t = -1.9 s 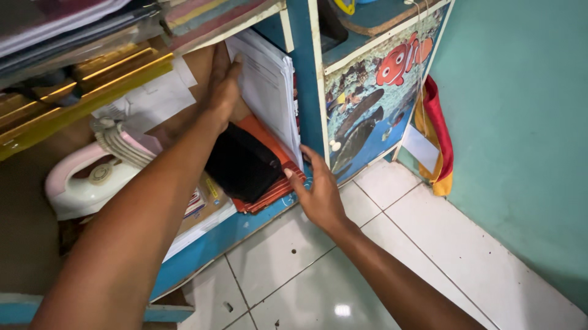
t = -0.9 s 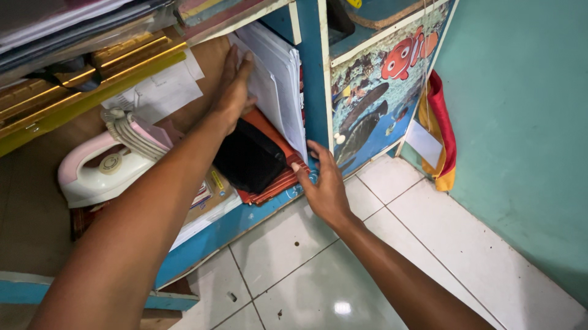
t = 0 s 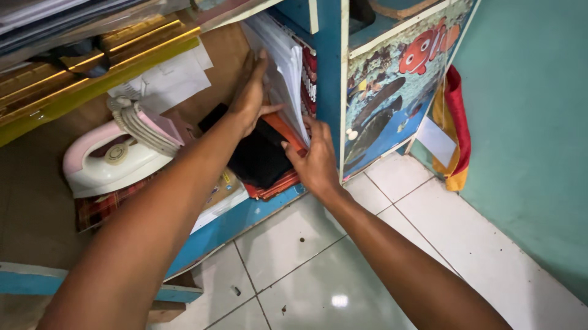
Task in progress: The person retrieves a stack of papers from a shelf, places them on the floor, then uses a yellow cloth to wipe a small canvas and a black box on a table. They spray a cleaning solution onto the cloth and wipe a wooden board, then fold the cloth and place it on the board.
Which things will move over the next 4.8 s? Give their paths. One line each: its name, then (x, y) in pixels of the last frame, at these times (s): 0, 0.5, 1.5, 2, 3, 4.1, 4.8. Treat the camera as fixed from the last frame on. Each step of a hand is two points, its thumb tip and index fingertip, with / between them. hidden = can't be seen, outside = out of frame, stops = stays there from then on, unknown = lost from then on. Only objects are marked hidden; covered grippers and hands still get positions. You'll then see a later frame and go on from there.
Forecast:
stack of white papers: (283, 78) (256, 102) (338, 160) (392, 268) (383, 246) (396, 252) (395, 250)
left hand: (262, 53)/(252, 50) (235, 95)/(243, 92) (288, 115)/(268, 90) (366, 246)/(355, 228) (359, 265)/(347, 251) (360, 264)/(349, 246) (358, 267)/(349, 251)
right hand: (285, 143)/(305, 116) (287, 140)/(284, 112) (382, 163)/(372, 143) (409, 252)/(411, 231) (406, 256)/(416, 235) (407, 261)/(409, 249) (406, 262)/(410, 250)

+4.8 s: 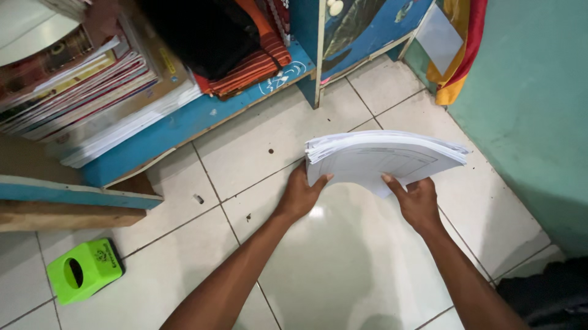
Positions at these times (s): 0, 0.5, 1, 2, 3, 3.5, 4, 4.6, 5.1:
stack of white papers: (379, 160) (352, 173) (337, 193) (344, 183) stops
pink and white clothes iron: (35, 26) (35, 26) (35, 26) (35, 26) outside (205, 37) (438, 150) (432, 155) (431, 161)
black pouch: (204, 35) (204, 35) (204, 35) outside outside stops
left hand: (331, 175)/(323, 158) (325, 184)/(308, 157) (312, 203)/(296, 186) (255, 18)/outside (101, 79)/(108, 76) (263, 165)/(262, 163) (354, 205)/(350, 199) (360, 197)/(364, 197) (312, 178)/(305, 175)
right hand: (385, 177)/(391, 166) (377, 179)/(387, 161) (357, 193)/(368, 181) (296, 35)/(299, 14) outside (239, 11)/outside (460, 153)/(471, 132) (449, 164)/(460, 150) (428, 171)/(454, 148)

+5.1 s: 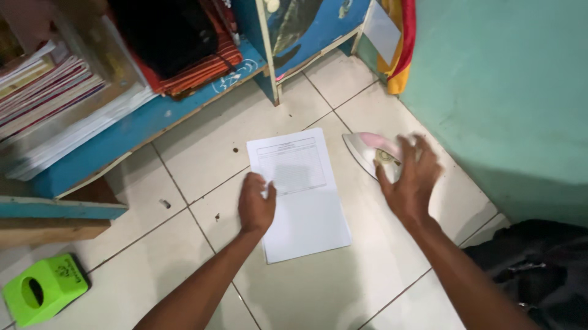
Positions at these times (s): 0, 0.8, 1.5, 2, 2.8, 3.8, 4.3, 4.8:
stack of white papers: (300, 194) (297, 197) (296, 195) (296, 194) (295, 196) (296, 176) (294, 184) (298, 178)
left hand: (271, 187)/(264, 185) (271, 201)/(272, 211) (274, 200)/(273, 209) (274, 197)/(274, 202) (271, 201)/(267, 186) (264, 201)/(254, 182) (266, 191)/(264, 185) (266, 189)/(259, 177)
right hand: (379, 169)/(398, 146) (332, 203)/(344, 198) (333, 201)/(343, 197) (333, 202)/(343, 198) (328, 199)/(335, 201) (329, 195)/(336, 185) (319, 195)/(325, 184) (321, 191)/(328, 181)

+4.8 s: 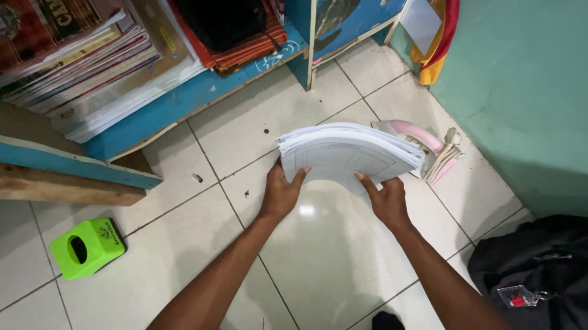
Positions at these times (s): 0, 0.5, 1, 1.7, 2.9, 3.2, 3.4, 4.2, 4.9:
stack of white papers: (345, 158) (344, 157) (345, 144) (346, 114) outside outside outside outside outside
left hand: (308, 168)/(301, 157) (307, 170)/(299, 155) (303, 166)/(299, 155) (297, 153)/(290, 132) outside outside outside (32, 48)/(72, 59) (173, 66)/(181, 76)
right hand: (358, 177)/(365, 169) (358, 177)/(363, 170) (360, 171)/(363, 162) (364, 154)/(366, 145) outside outside outside outside/(94, 31) (159, 57)/(182, 73)

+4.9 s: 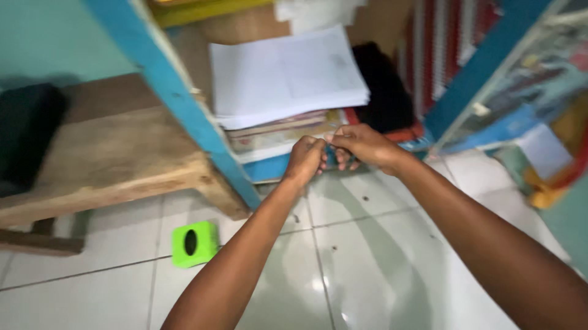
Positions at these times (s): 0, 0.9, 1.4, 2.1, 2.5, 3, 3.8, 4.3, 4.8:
pink and white clothes iron: hidden (509, 280) (510, 242) outside outside outside hidden hidden hidden
left hand: (323, 141)/(323, 148) (449, 270)/(447, 274) (413, 228)/(413, 234) (308, 109)/(311, 113) (302, 102)/(306, 107) (312, 102)/(318, 105) unknown
right hand: (328, 137)/(334, 150) (505, 297)/(524, 283) (519, 258)/(529, 238) (317, 16)/outside (285, 11)/outside (286, 18)/outside unknown

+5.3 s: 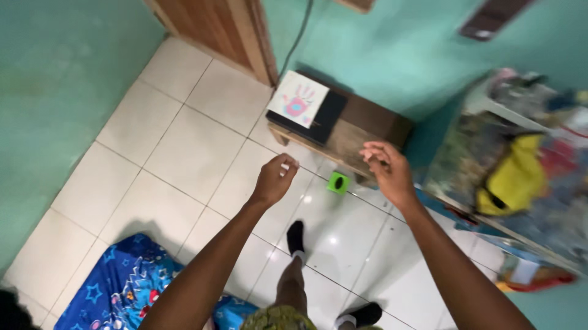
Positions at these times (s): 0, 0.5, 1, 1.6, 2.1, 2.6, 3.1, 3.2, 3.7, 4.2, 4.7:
small handprint canvas: (299, 99) (299, 99) (286, 92) (304, 105) (357, 132) (393, 146) (488, 154) (513, 157) (583, 165) outside outside
yellow cloth with black trim: (514, 178) (514, 178) (514, 178) (514, 178) (514, 178) (464, 150) outside outside outside outside outside
left hand: (297, 165)/(296, 165) (240, 134)/(239, 125) (255, 107)/(247, 96) (260, 112)/(260, 109) (330, 119)/(337, 125) (376, 127)/(379, 136) (505, 142)/(491, 134) (538, 148)/(523, 137) outside/(584, 155) outside outside
right hand: (367, 157)/(365, 146) (304, 122)/(307, 118) (293, 115)/(299, 113) (320, 128)/(324, 127) (418, 166)/(421, 155) (465, 160)/(478, 156) (576, 181)/outside (583, 181)/outside outside outside outside

